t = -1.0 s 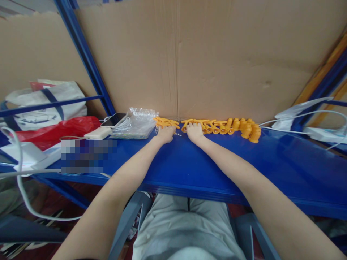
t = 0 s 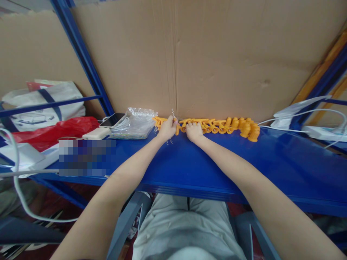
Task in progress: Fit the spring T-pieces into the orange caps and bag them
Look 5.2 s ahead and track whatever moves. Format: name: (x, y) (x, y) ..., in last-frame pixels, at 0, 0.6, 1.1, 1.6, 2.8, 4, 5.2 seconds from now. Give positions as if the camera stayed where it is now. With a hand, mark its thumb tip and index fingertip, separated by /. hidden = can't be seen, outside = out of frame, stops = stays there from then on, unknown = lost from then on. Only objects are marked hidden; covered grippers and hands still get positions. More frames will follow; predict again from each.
orange spring T-piece: (176, 125) (182, 131) (182, 134) (186, 134) (188, 135) (191, 132) (192, 130)
orange cap: hidden hidden (245, 131) (244, 131) (227, 130) (207, 133) (206, 130)
left hand: (174, 122)/(177, 122) (181, 134)/(180, 133) (183, 136)/(181, 136) (185, 138)/(185, 138) (186, 139)/(186, 138) (189, 134)/(191, 133) (192, 132)/(191, 131)
right hand: (187, 127)/(186, 127) (188, 129)/(187, 126) (211, 137)/(212, 130) (240, 130)/(243, 126) (223, 131)/(223, 128) (207, 135)/(203, 130) (210, 131)/(208, 130)

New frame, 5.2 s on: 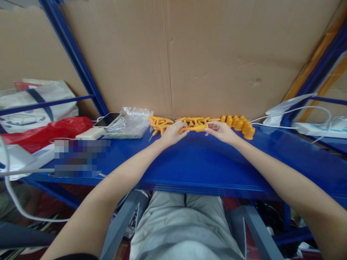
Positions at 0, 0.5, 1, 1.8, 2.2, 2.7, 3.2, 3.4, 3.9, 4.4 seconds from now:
orange spring T-piece: (187, 129) (187, 128) (188, 128) (188, 129) (188, 128) (218, 118) (216, 120) stops
orange cap: (201, 128) (201, 127) (202, 127) (202, 128) (201, 127) (224, 125) stops
orange spring T-piece: hidden hidden hidden hidden hidden hidden (166, 132) (168, 133) (172, 126) (181, 134)
left hand: (187, 130)/(186, 130) (188, 129)/(186, 128) (189, 129)/(187, 128) (190, 130)/(188, 130) (188, 130)/(189, 124) (165, 133)/(170, 131) (164, 133)/(170, 131) (164, 132)/(169, 131) (172, 126)/(176, 125) (182, 135)/(180, 138)
right hand: (203, 130)/(203, 128) (201, 124)/(200, 129) (204, 118)/(206, 133) (205, 117)/(206, 133) (204, 123)/(204, 125) (222, 123)/(219, 117) (219, 128)/(217, 119) (219, 126)/(218, 117) (240, 126)/(238, 122) (239, 126)/(239, 124)

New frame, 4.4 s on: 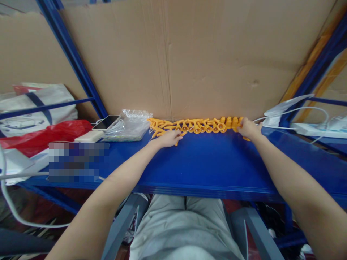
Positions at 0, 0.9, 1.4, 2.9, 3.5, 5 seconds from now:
orange spring T-piece: (180, 136) (182, 132) (184, 132) (188, 130) stops
orange cap: (240, 126) (222, 138) (209, 130) (202, 129) (203, 131) (200, 129)
left hand: (181, 137)/(180, 140) (180, 134)/(181, 135) (181, 135)/(182, 136) (187, 131)/(188, 133) stops
right hand: (238, 127)/(238, 125) (218, 141)/(222, 137) (207, 133)/(203, 128) (202, 132)/(195, 126) (200, 133)/(195, 129) (200, 133)/(203, 127)

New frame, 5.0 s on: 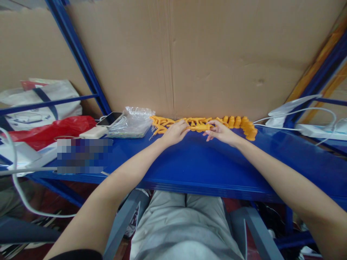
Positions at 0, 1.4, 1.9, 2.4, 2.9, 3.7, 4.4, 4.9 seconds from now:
right hand: (203, 132)/(205, 125) (203, 130)/(204, 126) (203, 125)/(204, 130) (205, 132)/(202, 122) (205, 132)/(201, 123) (207, 123)/(210, 135) (205, 127)/(208, 130) (203, 131)/(202, 123)

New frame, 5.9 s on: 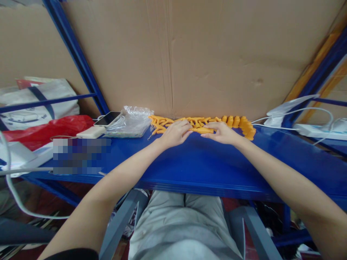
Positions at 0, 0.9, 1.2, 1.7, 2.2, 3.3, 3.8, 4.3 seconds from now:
orange spring T-piece: (192, 130) (189, 128) (189, 129) (189, 128) (194, 118) (212, 120) hidden hidden
orange cap: (206, 131) (203, 127) (202, 127) (202, 127) (208, 118) (216, 126) stops
left hand: (191, 131)/(190, 132) (190, 129)/(190, 129) (189, 130)/(189, 131) (189, 129)/(189, 129) (186, 127)/(190, 118) (186, 131)/(187, 134) (165, 136)/(170, 135) (167, 134)/(171, 135)
right hand: (200, 135)/(200, 134) (201, 132)/(199, 122) (202, 131)/(201, 123) (202, 130)/(204, 130) (207, 122)/(210, 117) (215, 128)/(208, 122) (216, 129)/(210, 119) (222, 128)/(220, 116)

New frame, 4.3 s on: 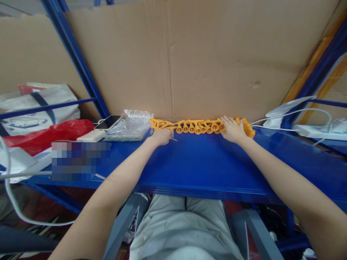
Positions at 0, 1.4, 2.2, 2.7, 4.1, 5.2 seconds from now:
orange spring T-piece: (171, 132) (181, 135) (184, 131) (186, 131) stops
orange cap: hidden (240, 135) (217, 137) (210, 130) (202, 130) (200, 130)
left hand: (167, 137)/(171, 138) (183, 138)/(181, 138) (181, 133)/(183, 133) (182, 134)/(184, 133) (186, 132)/(188, 132) (186, 132)/(184, 133)
right hand: (221, 130)/(220, 118) (240, 132)/(240, 133) (213, 141)/(217, 140) (208, 133)/(206, 129) (202, 133)/(202, 125) (201, 134)/(201, 127)

